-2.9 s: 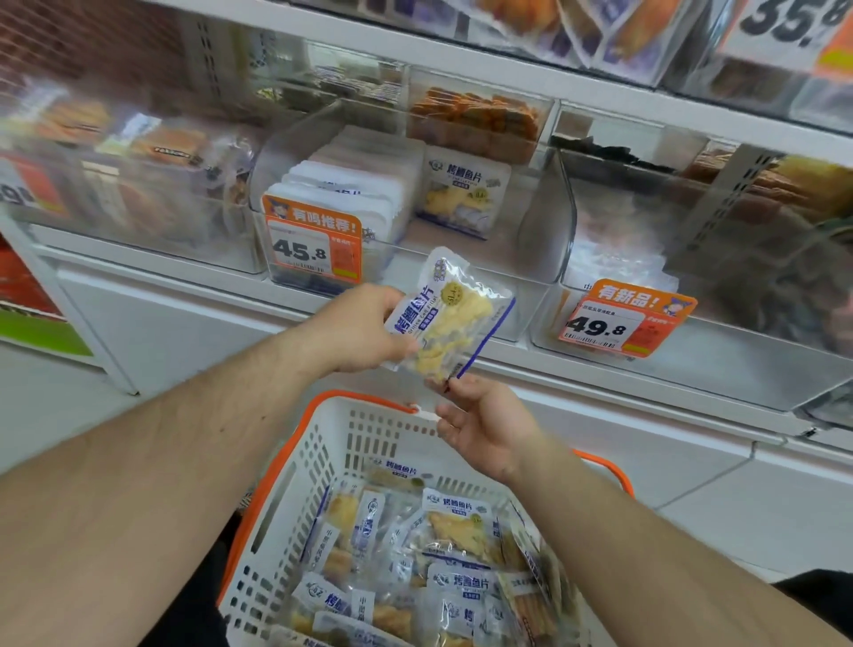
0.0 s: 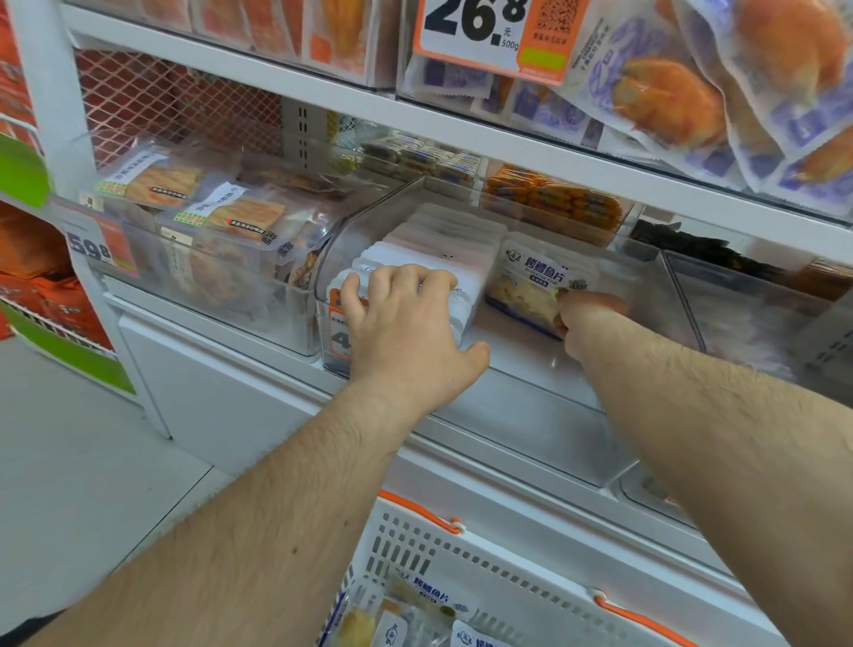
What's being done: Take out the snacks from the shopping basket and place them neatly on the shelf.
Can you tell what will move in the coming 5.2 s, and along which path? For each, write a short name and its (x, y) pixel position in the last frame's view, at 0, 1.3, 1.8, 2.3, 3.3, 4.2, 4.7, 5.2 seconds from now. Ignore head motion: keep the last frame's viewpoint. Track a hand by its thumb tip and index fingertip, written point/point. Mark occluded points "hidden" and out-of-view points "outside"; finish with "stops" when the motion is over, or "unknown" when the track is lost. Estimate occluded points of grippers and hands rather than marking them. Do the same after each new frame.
clear packet of orange snack strips: hidden hidden hidden hidden outside outside outside (833, 389)
left hand: (485, 335)/(450, 275) (484, 335)/(451, 275) (522, 353)/(495, 283) (479, 623)/(479, 562) (471, 637)/(465, 552) (799, 529)/(771, 509) outside/(787, 329) (788, 348)/(712, 312)
right hand: (558, 294)/(567, 298) (564, 292)/(564, 297) (574, 296)/(572, 292) (516, 537)/(511, 553) outside (847, 570)/outside outside outside

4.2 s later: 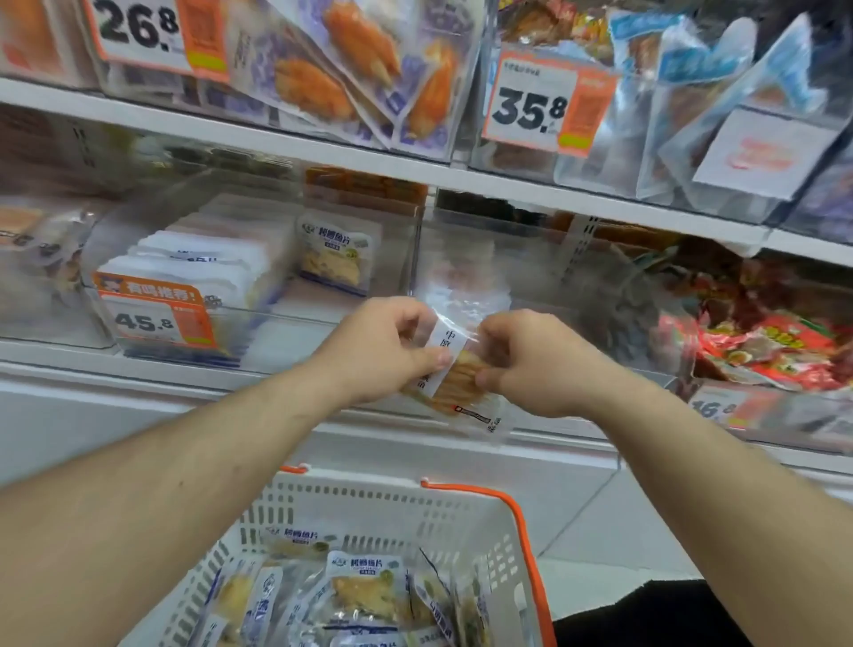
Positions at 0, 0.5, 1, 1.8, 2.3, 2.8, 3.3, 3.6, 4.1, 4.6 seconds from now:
clear packet of orange snack strips: (460, 374) (582, 290) (544, 286) (522, 279) (521, 279) (522, 275) (523, 282) hidden hidden hidden
white and blue fish fillet packet: (365, 590) (365, 590) (365, 590) (365, 590) (365, 590) (365, 590) (365, 590) (365, 590) (370, 592) (361, 533)
left hand: (449, 358)/(430, 350) (494, 260)/(470, 244) (480, 258)/(444, 245) (482, 257)/(447, 239) (483, 259)/(447, 241) (488, 265)/(464, 247) (403, 403)/(408, 378) (330, 511)/(341, 496) (330, 543)/(336, 530) (310, 543)/(312, 487)
right hand: (479, 375)/(493, 366) (599, 290)/(602, 288) (556, 271)/(560, 281) (519, 276)/(562, 230) (506, 267)/(534, 254) (530, 262)/(537, 264) (428, 336)/(435, 347) (359, 490)/(365, 496) (414, 593)/(419, 584) (361, 485)/(374, 493)

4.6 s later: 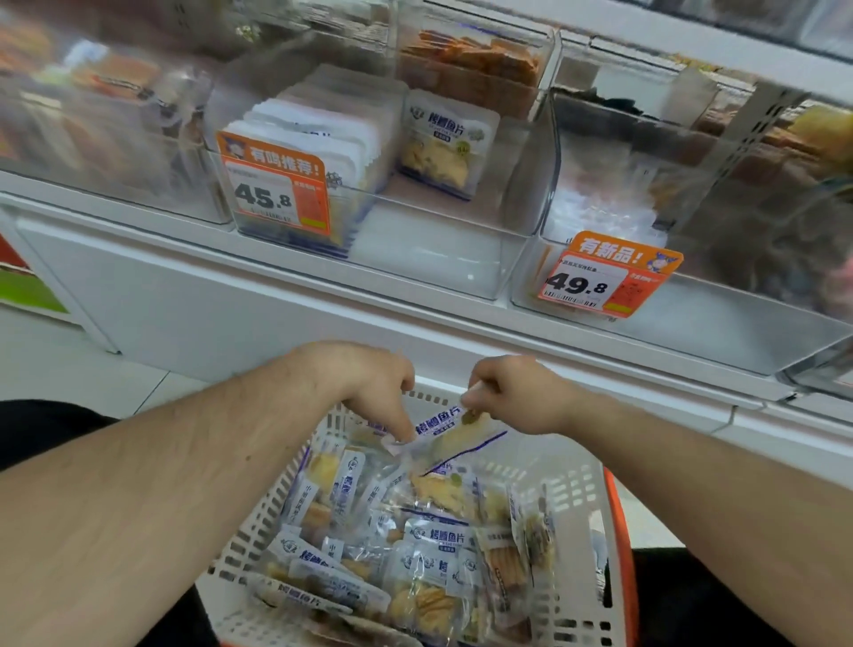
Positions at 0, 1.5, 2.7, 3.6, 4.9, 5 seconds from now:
white and blue fish fillet packet: (446, 438) (435, 138) (433, 148) (441, 151) stops
clear packet of orange snack strips: (504, 560) (504, 560) (504, 560) (504, 560) (477, 382) (483, 381)
left hand: (417, 437)/(411, 387) (377, 175)/(317, 119) (386, 179)/(342, 115) (393, 429)/(388, 420) (451, 371)/(456, 356) (456, 366)/(463, 353)
right hand: (462, 392)/(474, 403) (452, 149)/(463, 142) (461, 138)/(475, 139) (436, 481)/(437, 484) (526, 350)/(536, 355) (539, 348)/(549, 350)

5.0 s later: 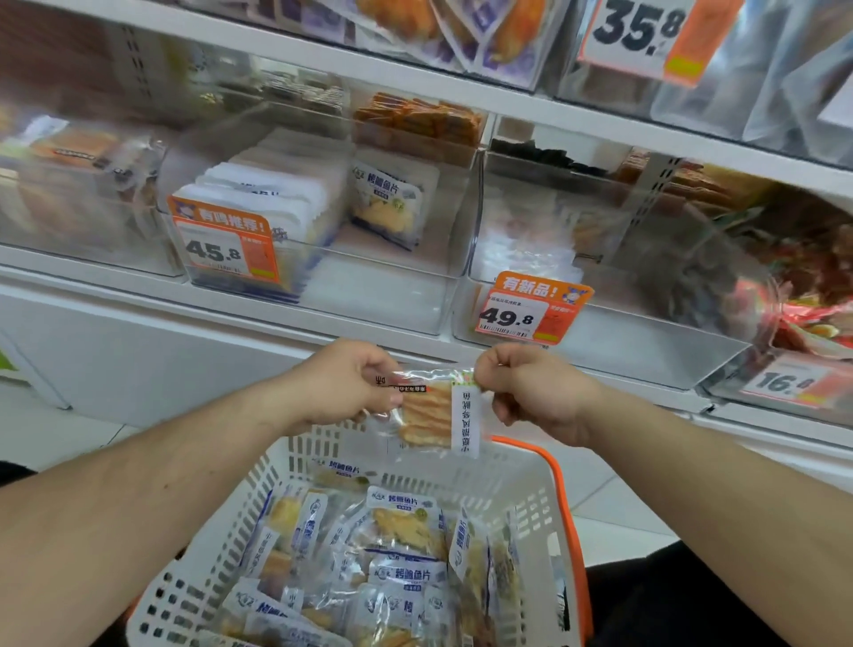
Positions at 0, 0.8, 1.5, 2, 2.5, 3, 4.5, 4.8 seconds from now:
clear packet of orange snack strips: (432, 412) (537, 337) (643, 259) (599, 255) (583, 245) (584, 244) (591, 241) (591, 241)
left hand: (400, 400)/(405, 386) (502, 367)/(474, 340) (581, 246)/(552, 202) (573, 238)/(525, 208) (570, 235)/(526, 202) (568, 231)/(525, 201) (400, 491)/(406, 469) (395, 499)/(402, 473)
right hand: (475, 378)/(481, 379) (572, 327)/(556, 312) (669, 238)/(664, 240) (608, 235)/(608, 240) (587, 219)/(595, 228) (579, 224)/(592, 221) (471, 546)/(451, 547) (470, 555)/(456, 549)

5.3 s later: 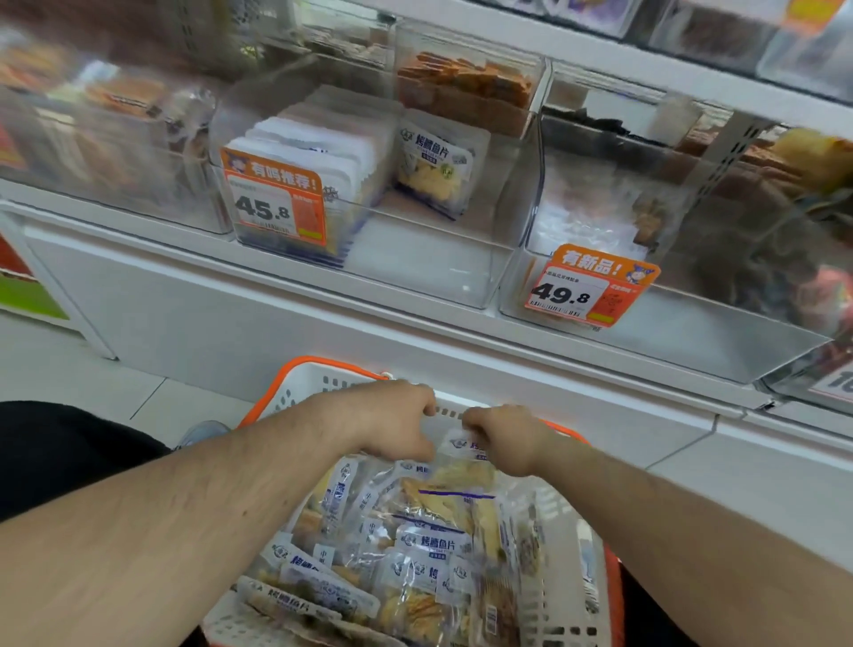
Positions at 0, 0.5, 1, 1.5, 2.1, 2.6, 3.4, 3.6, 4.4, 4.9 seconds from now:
white and blue fish fillet packet: (460, 467) (449, 366) (473, 233) (435, 167) (435, 179) (435, 180) (430, 171) stops
white and blue fish fillet packet: (416, 598) (416, 598) (416, 598) (416, 598) (416, 598) (416, 598) (416, 598) (416, 598) (418, 591) (412, 440)
left hand: (436, 447)/(437, 400) (428, 371)/(431, 352) (406, 236)/(365, 192) (353, 200)/(315, 134) (364, 207)/(312, 134) (366, 207)/(313, 133) (406, 340)/(406, 307) (388, 404)/(390, 376) (391, 448)/(374, 433) (395, 413)/(381, 386)
right hand: (483, 433)/(474, 440) (472, 331)/(473, 319) (506, 232)/(506, 218) (446, 151)/(455, 141) (455, 173)/(461, 163) (452, 177)/(470, 162) (428, 236)/(432, 240) (427, 349)/(430, 352) (431, 552)/(429, 554) (417, 404)/(429, 402)

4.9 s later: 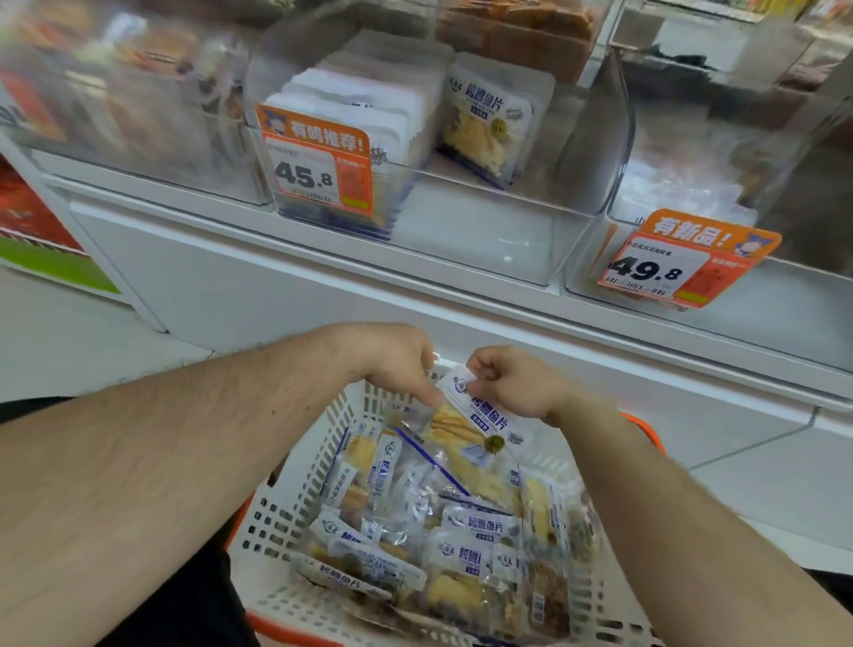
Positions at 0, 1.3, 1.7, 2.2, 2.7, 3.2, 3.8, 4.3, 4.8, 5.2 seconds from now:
white and blue fish fillet packet: (471, 434) (523, 103) (485, 121) (468, 132) stops
white and blue fish fillet packet: (457, 580) (457, 580) (457, 580) (457, 580) (457, 580) (457, 580) (457, 580) (457, 580) (457, 574) (454, 464)
left hand: (448, 400)/(430, 369) (402, 139)/(368, 100) (426, 166)/(346, 93) (432, 168)/(354, 100) (433, 168)/(357, 90) (465, 301)/(460, 270) (432, 431)/(418, 409) (429, 437)/(410, 421) (430, 435)/(420, 418) (444, 417)/(439, 378)
right hand: (469, 389)/(483, 388) (555, 85)/(565, 91) (506, 110)/(518, 97) (478, 122)/(498, 116) (496, 120)/(512, 116) (494, 199)/(491, 199) (456, 460)/(457, 461) (471, 546)/(476, 539) (475, 528)/(476, 542) (469, 428)/(466, 439)

